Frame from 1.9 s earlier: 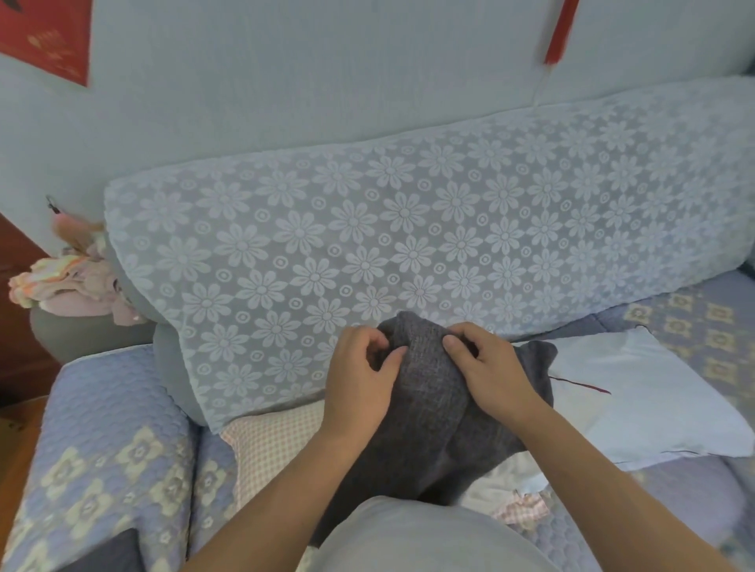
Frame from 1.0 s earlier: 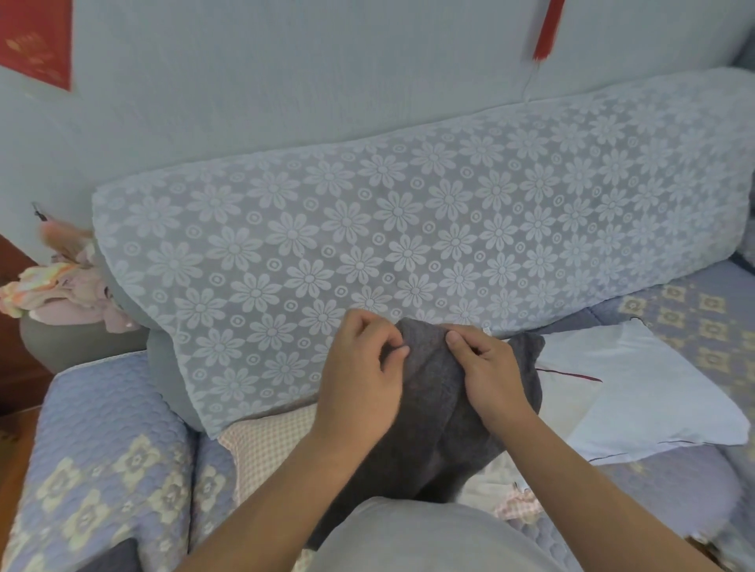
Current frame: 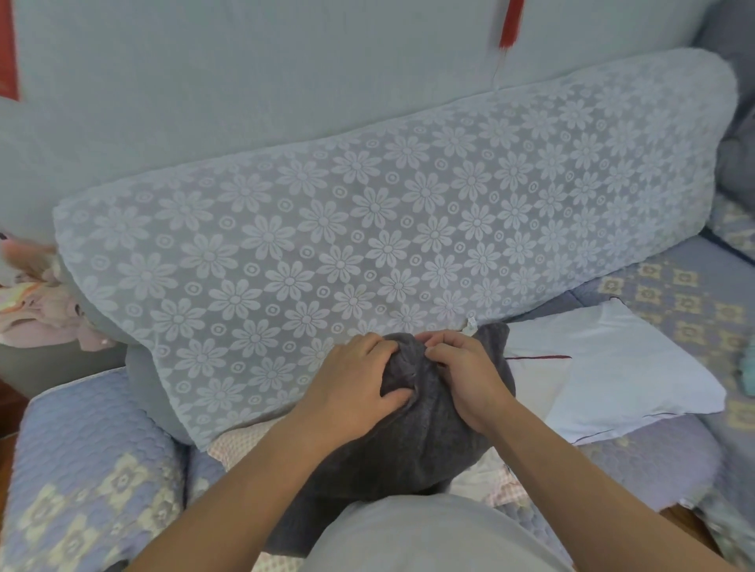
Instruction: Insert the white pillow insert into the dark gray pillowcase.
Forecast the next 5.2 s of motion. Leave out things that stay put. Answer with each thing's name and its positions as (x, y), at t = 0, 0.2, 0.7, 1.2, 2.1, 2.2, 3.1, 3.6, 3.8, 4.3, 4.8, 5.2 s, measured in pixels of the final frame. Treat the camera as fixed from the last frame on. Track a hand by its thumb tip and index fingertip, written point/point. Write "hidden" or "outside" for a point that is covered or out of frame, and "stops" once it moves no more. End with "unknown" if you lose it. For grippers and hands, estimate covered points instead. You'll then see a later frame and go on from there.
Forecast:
dark gray pillowcase: (401, 442) (399, 447) (397, 442) (378, 398) (344, 344) (345, 359) (274, 463) (239, 491) (225, 490) (221, 438) (275, 429) (270, 417)
white pillow insert with red piping: (531, 395) (531, 398) (519, 439) (498, 429) (406, 405) (412, 431) (325, 425) (321, 480) (293, 448) (290, 416) (343, 412) (338, 414)
left hand: (413, 389)/(400, 346) (414, 386)/(403, 372) (361, 384)/(352, 387) (328, 288)/(331, 279) (343, 392)/(344, 377) (380, 415)/(382, 415) (251, 332)/(240, 323) (205, 386)/(224, 352) (187, 391)/(198, 338) (192, 353)/(192, 309) (267, 318)/(263, 317) (250, 346)/(244, 351)
right hand: (426, 354)/(418, 356) (424, 355)/(416, 359) (481, 335)/(488, 351) (542, 297)/(533, 312) (437, 357)/(450, 330) (424, 379)/(443, 350) (322, 378)/(314, 360) (254, 420)/(221, 395) (290, 359)/(275, 347) (283, 282)/(289, 286) (292, 302)/(308, 270) (311, 292)/(330, 264)

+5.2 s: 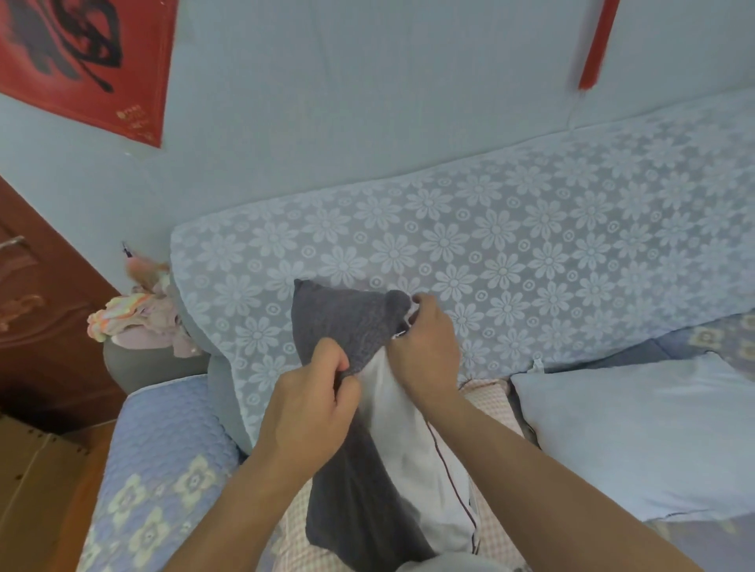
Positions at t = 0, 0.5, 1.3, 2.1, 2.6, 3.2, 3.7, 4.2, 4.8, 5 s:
dark gray pillowcase: (352, 442) (349, 452) (348, 384) (329, 455) (346, 502) (381, 470) (378, 473) (388, 417) (405, 400) (413, 444)
white pillow insert with red piping: (415, 448) (408, 454) (406, 358) (298, 419) (334, 466) (349, 431) (368, 430) (371, 368) (399, 341) (409, 404)
left hand: (340, 372)/(338, 376) (364, 350)/(350, 357) (338, 271)/(331, 313) (237, 489)/(242, 511) (280, 485)/(249, 478) (305, 381)/(310, 390) (289, 442)/(298, 435) (200, 388)/(203, 393) (234, 359)/(230, 363) (278, 403)/(286, 405)
right hand: (391, 324)/(409, 298) (381, 333)/(388, 336) (336, 237)/(354, 232) (409, 408)/(378, 366) (430, 405)/(424, 410) (444, 396)/(447, 397) (503, 377)/(491, 367) (544, 277)/(537, 284) (577, 297)/(569, 289) (551, 369)/(541, 348)

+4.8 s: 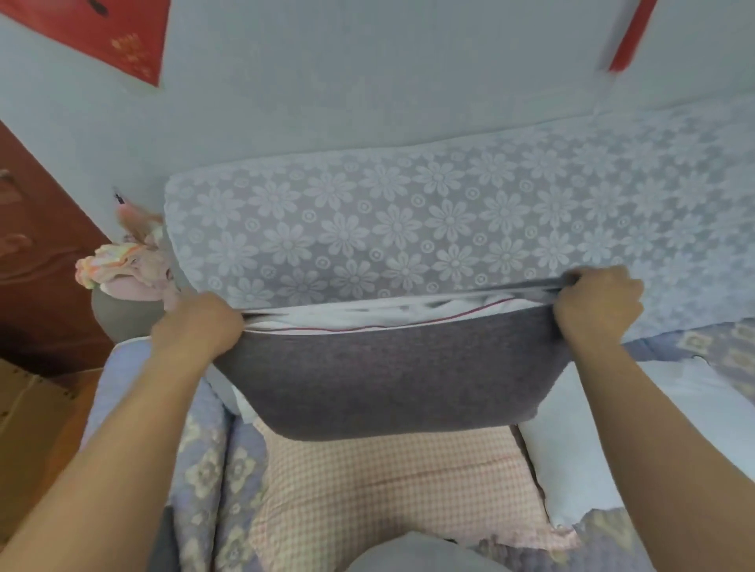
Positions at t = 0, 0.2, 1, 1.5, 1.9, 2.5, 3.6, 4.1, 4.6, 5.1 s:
dark gray pillowcase: (395, 375) (398, 419) (428, 422) (423, 397) (407, 391) (414, 381) (392, 402) (392, 399) (375, 411) (394, 420)
white pillow insert with red piping: (395, 316) (398, 379) (427, 390) (402, 363) (396, 344) (393, 349) (401, 353) (404, 351) (484, 324) (495, 344)
left hand: (224, 318)/(220, 322) (266, 366)/(274, 369) (282, 377)/(287, 365) (248, 373)/(259, 360) (271, 363)/(281, 358) (266, 384)/(276, 374) (247, 415)/(251, 402) (254, 409)/(256, 401) (222, 422)/(227, 416) (407, 390)/(395, 400)
right hand: (581, 289)/(574, 280) (544, 359)/(536, 337) (285, 442)/(272, 415) (327, 407)/(338, 402) (305, 416)/(305, 394) (336, 417)/(341, 409) (256, 400)/(258, 401) (274, 404)/(272, 394) (441, 338)/(438, 332) (436, 365)/(432, 354)

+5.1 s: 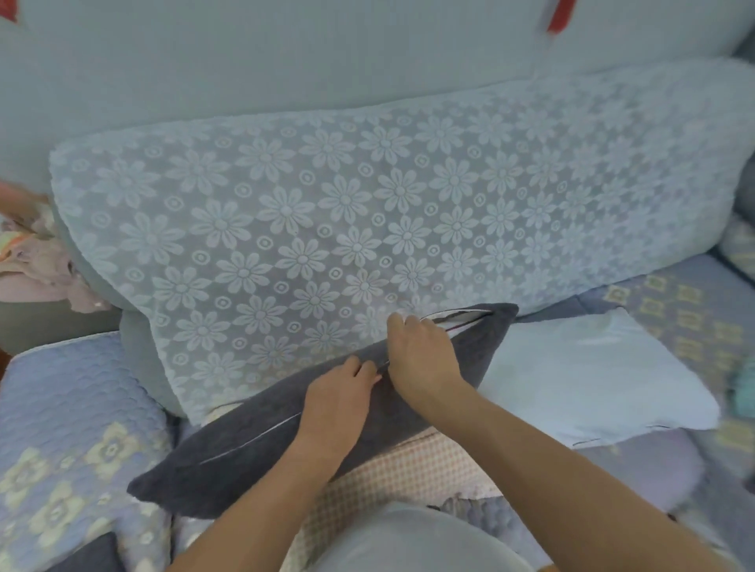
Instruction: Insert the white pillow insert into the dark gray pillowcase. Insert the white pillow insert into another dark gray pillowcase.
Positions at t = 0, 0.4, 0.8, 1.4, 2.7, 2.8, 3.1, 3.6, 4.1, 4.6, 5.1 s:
dark gray pillowcase: (360, 407) (358, 407) (332, 433) (385, 430) (393, 442) stops
white pillow insert with red piping: (596, 377) (596, 377) (596, 377) (596, 377) (680, 332) (683, 322) (613, 292) (400, 345) (334, 364) stops
dark gray pillowcase: (92, 557) (92, 557) (92, 557) (92, 557) (92, 557) (92, 557) (92, 557) (92, 557) (92, 557) outside hidden
left hand: (371, 374)/(360, 386) (376, 385)/(364, 394) (290, 471)/(280, 453) (343, 404)/(339, 372) (604, 345)/(591, 370) (613, 341)/(597, 338) (504, 316)/(505, 300) (263, 476)/(255, 431) outside outside outside
right hand: (400, 346)/(395, 335) (521, 314)/(517, 301) (447, 399)/(433, 392) (456, 371)/(459, 343) (682, 339)/(674, 335) (698, 331)/(689, 324) (638, 330)/(627, 338) (359, 423)/(354, 375) (206, 530)/(197, 499) outside/(181, 549) outside

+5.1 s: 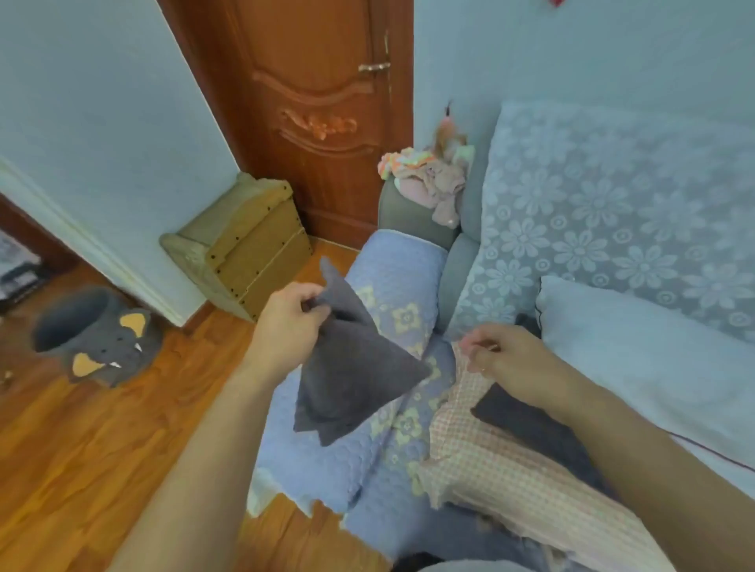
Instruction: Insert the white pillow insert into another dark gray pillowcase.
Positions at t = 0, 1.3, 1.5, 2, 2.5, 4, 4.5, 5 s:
dark gray pillowcase: (352, 366) outside outside outside (712, 388) (735, 338) (692, 384) (715, 391)
right hand: (468, 349)/(459, 351) outside outside outside outside outside outside outside

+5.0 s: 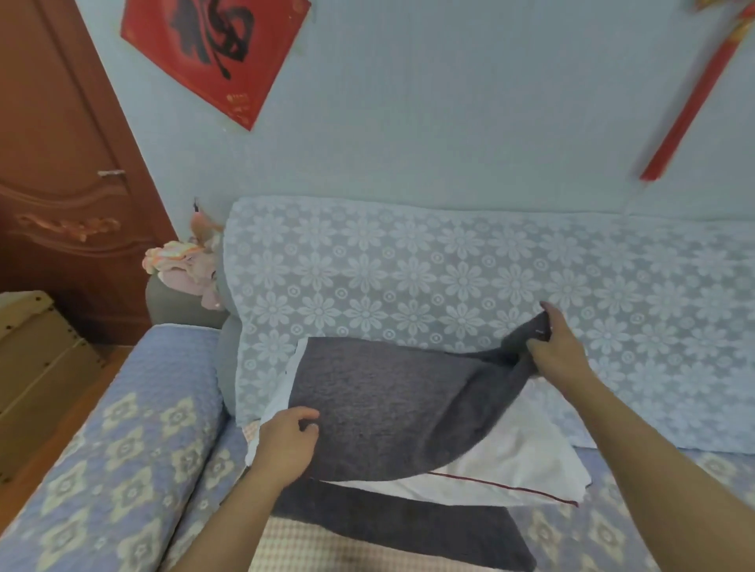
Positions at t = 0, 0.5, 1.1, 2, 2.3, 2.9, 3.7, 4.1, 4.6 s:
dark gray pillowcase: (401, 407) (433, 415) (461, 466) (445, 466) (445, 459) (443, 462) (473, 424) (466, 434) (513, 454)
left hand: (314, 422)/(324, 410) (535, 445)/(534, 381) (541, 487)/(552, 494) (506, 501)/(520, 496) (516, 512)/(535, 520) (513, 495)/(516, 491) (283, 487)/(281, 489) (433, 444)/(422, 419) (464, 435)/(469, 389)
right hand: (536, 347)/(537, 304) (591, 381)/(596, 391) (567, 503)/(572, 498) (528, 506)/(535, 503) (533, 519)/(534, 512) (541, 473)/(543, 478) (732, 359)/(723, 358) (661, 347)/(640, 343) (719, 386)/(704, 392)

